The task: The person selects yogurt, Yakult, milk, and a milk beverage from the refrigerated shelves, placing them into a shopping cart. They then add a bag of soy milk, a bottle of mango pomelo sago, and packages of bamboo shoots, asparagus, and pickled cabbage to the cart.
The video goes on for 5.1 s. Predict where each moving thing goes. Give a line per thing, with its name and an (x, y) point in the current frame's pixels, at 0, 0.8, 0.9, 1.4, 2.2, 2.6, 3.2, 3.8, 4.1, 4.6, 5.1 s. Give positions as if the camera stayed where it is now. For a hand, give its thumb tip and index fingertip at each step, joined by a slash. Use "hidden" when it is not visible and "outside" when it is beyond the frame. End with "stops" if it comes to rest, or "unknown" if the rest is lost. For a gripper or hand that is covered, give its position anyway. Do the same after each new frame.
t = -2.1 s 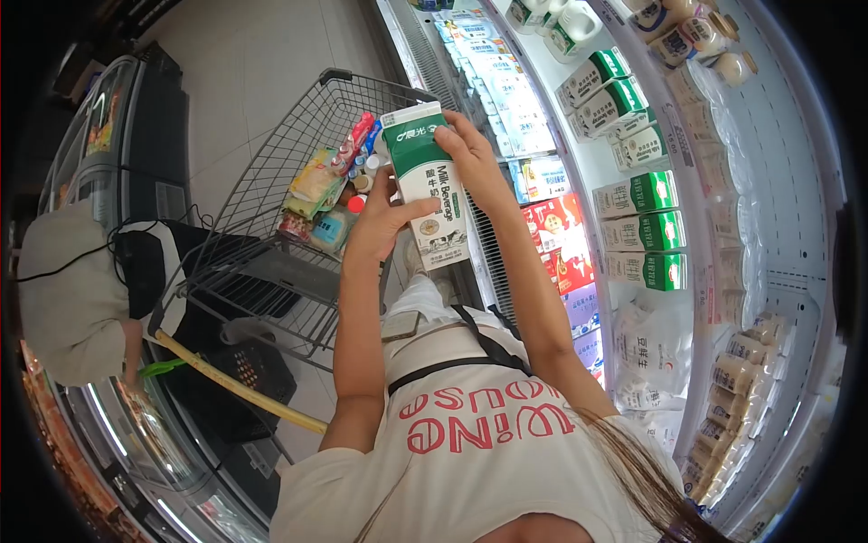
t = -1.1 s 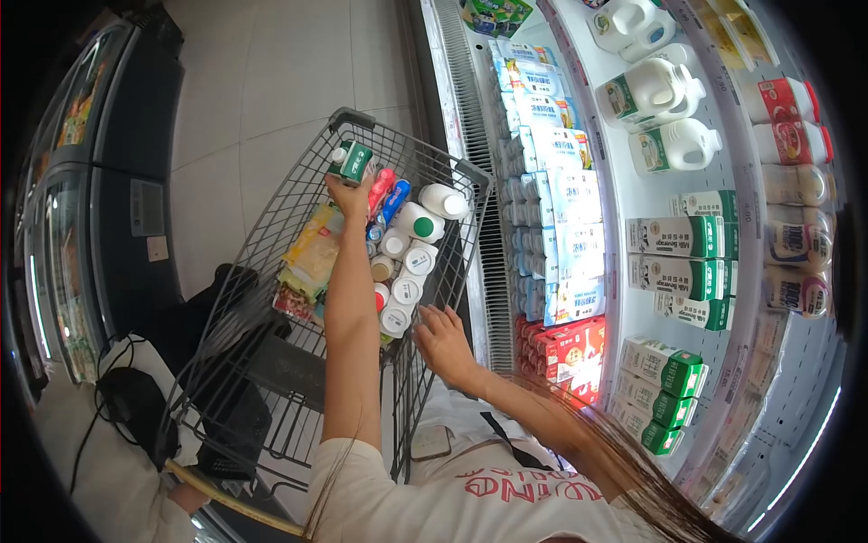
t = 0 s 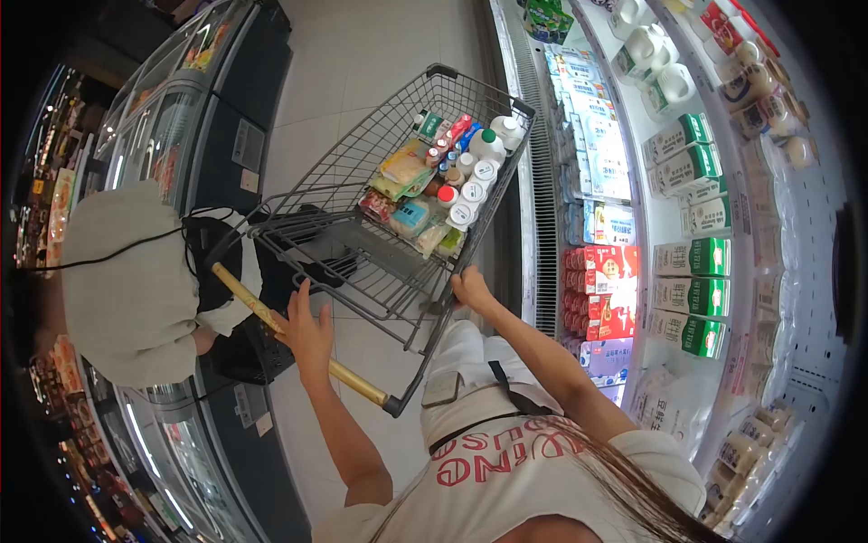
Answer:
wire shopping cart with yellow handle: (393, 224) (420, 241) (417, 244) (411, 242) (392, 205) (418, 186) (389, 172) (410, 153) (410, 153) (382, 166) (382, 166)
green and white Milk Beverage carton: (431, 129) (431, 129) (431, 129) (431, 129) (431, 129) (431, 129) (431, 129) (435, 100) (430, 108) (422, 106) (424, 110)
left hand: (327, 307)/(310, 291) (444, 386)/(430, 395) (445, 392)/(433, 399) (399, 378)/(394, 380) (311, 317)/(301, 295) (323, 294)/(304, 278) (413, 133)/(411, 132) (441, 102)/(423, 84) (435, 108)/(422, 89) (470, 99)/(458, 82) (713, 245)/(720, 240)
right hand: (454, 274)/(466, 276) (493, 344)/(508, 327) (491, 351)/(505, 333) (459, 342)/(464, 335) (571, 328)/(572, 324) (644, 323)/(649, 321) (497, 228)/(505, 205) (461, 191)/(461, 182) (464, 191)/(461, 180) (502, 178)/(505, 171) (684, 272)/(698, 280)

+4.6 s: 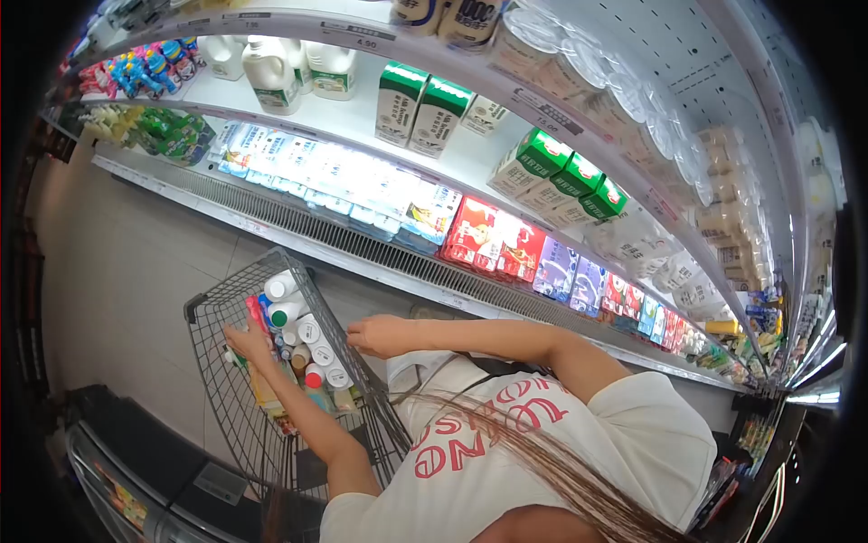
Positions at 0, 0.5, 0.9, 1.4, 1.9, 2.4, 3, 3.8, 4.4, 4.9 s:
wire shopping cart with yellow handle: (285, 380) (285, 380) (285, 380) (285, 380) (285, 380) (285, 380) (285, 380) (285, 380) (285, 380) (322, 421)
fresh milk carton with bright green top: (530, 162) (530, 168) (530, 164) (523, 184) (436, 295) (391, 332) (277, 329) (224, 317) (232, 326) (232, 326)
left hand: (248, 314)/(224, 317) (537, 145)/(532, 124) (553, 178)/(540, 138) (549, 210)/(532, 163) (427, 278)/(411, 262) (382, 387)/(369, 354) (279, 373)/(264, 361) (230, 336)/(221, 331) (300, 402)/(297, 396) (410, 519)/(392, 524)
right hand: (366, 353)/(357, 345) (545, 201)/(557, 183) (539, 196)/(557, 177) (548, 214)/(557, 197) (465, 291)/(443, 283) (408, 333)/(393, 331) (269, 369)/(246, 319) (221, 341)/(208, 320) (273, 374)/(263, 362) (456, 483)/(431, 486)

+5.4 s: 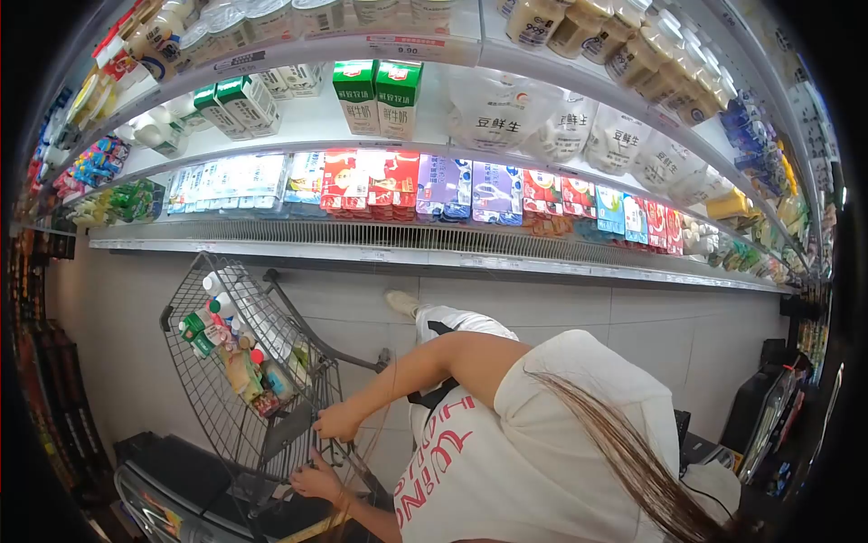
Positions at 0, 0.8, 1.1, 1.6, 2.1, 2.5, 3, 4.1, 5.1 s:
wire shopping cart with yellow handle: (255, 380) (271, 410) (298, 423) (376, 434) (472, 454) (527, 463) (526, 458) (518, 464) (518, 464)
left hand: (310, 451)/(308, 471) (381, 438)/(366, 439) (439, 431)/(418, 432) (540, 432)/(516, 429) (616, 442)/(600, 439) (636, 425)/(618, 436) (595, 420)/(592, 423) (672, 410)/(669, 407) (683, 413)/(679, 412)
right hand: (346, 438)/(330, 435) (368, 433)/(368, 424) (413, 421)/(407, 415) (505, 423)/(501, 420) (589, 435)/(582, 434) (647, 389)/(639, 385) (692, 343)/(687, 343) (700, 328)/(696, 325) (723, 337)/(718, 331)

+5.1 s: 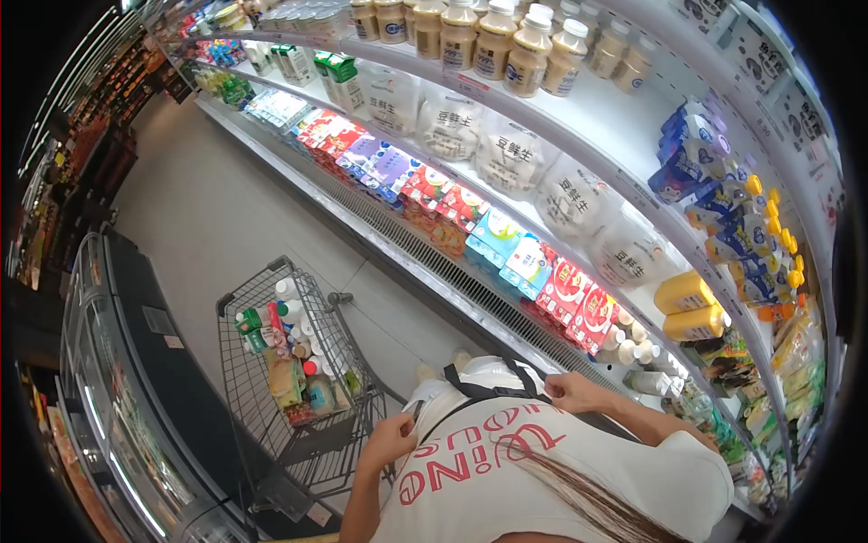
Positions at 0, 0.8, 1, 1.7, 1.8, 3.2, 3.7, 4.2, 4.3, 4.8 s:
white bag of soy milk: (631, 255) (631, 255) (631, 255) (625, 258) (623, 259) (428, 295) (296, 324) (257, 335) (264, 332) (285, 317)
left hand: (413, 436)/(409, 429) (436, 392)/(438, 386) (439, 378)/(441, 376) (616, 234)/(617, 219) (615, 242)/(617, 231) (395, 356)/(395, 342) (287, 369)/(275, 356) (231, 363)/(241, 361) (240, 358)/(248, 356) (249, 337)/(250, 340)
right hand: (553, 404)/(553, 396) (546, 411)/(541, 413) (551, 392)/(551, 390) (654, 277)/(661, 276) (654, 284)/(659, 280) (436, 238)/(424, 238) (219, 292)/(222, 289) (208, 317)/(205, 311) (211, 315)/(211, 310) (239, 296)/(236, 284)

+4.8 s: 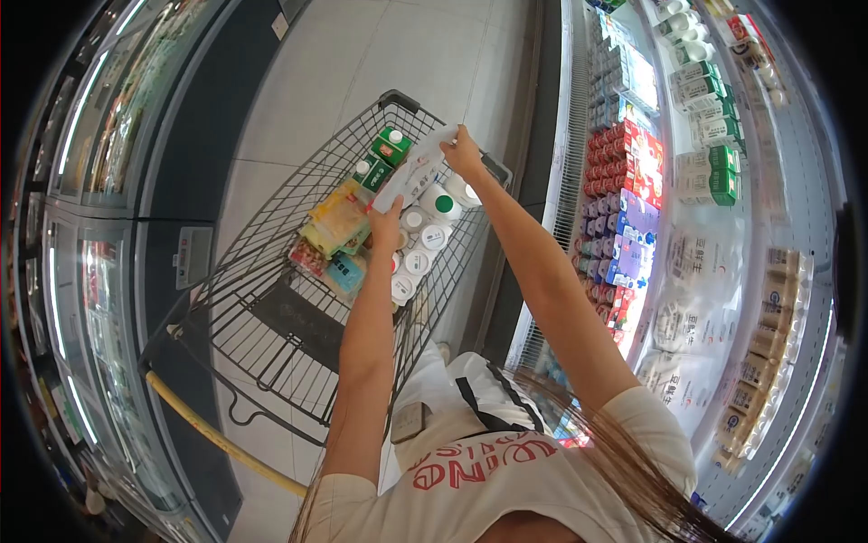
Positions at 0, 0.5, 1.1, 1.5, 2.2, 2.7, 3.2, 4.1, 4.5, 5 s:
wire shopping cart with yellow handle: (332, 265) (332, 265) (353, 282) (377, 315) (392, 421) (394, 503) outside outside outside outside
white bag of soy milk: (415, 170) (417, 171) (392, 446) stops
left hand: (400, 196)/(391, 191) (403, 215)/(381, 202) (398, 451)/(379, 446) (382, 471)/(383, 458) (380, 510)/(376, 498) outside outside outside outside outside
right hand: (441, 145)/(451, 128) (458, 221)/(462, 207) (385, 452)/(381, 439) (382, 468)/(390, 453) (373, 506)/(381, 492) outside outside outside outside outside

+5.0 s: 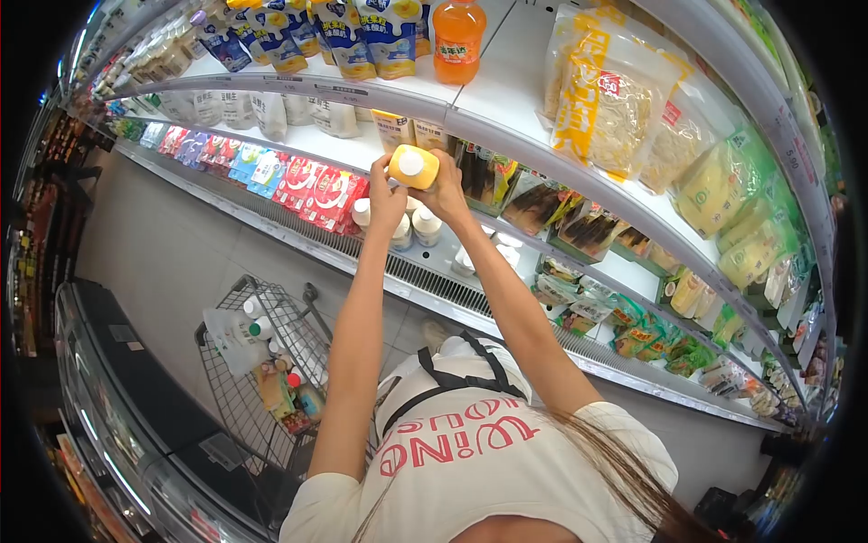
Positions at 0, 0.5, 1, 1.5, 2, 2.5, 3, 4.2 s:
wire shopping cart with yellow handle: (271, 377) (271, 377) (271, 377) (271, 377) (251, 420) (261, 412) (261, 408) (259, 403)
yellow bottle of mango pomelo sago: (414, 168) (380, 239) (355, 303) (334, 319) (235, 405) (229, 412) (186, 379) (250, 356)
left hand: (402, 187)/(392, 156) (346, 270)/(348, 244) (312, 354)/(329, 319) (302, 355)/(293, 334) (227, 402)/(219, 414) (222, 403)/(214, 422) (178, 370)/(169, 382) (233, 352)/(223, 357)
right hand: (409, 191)/(429, 153) (364, 235)/(380, 202) (304, 256)/(310, 275) (261, 305)/(271, 310) (283, 390)/(274, 377) (303, 398)/(293, 383) stops

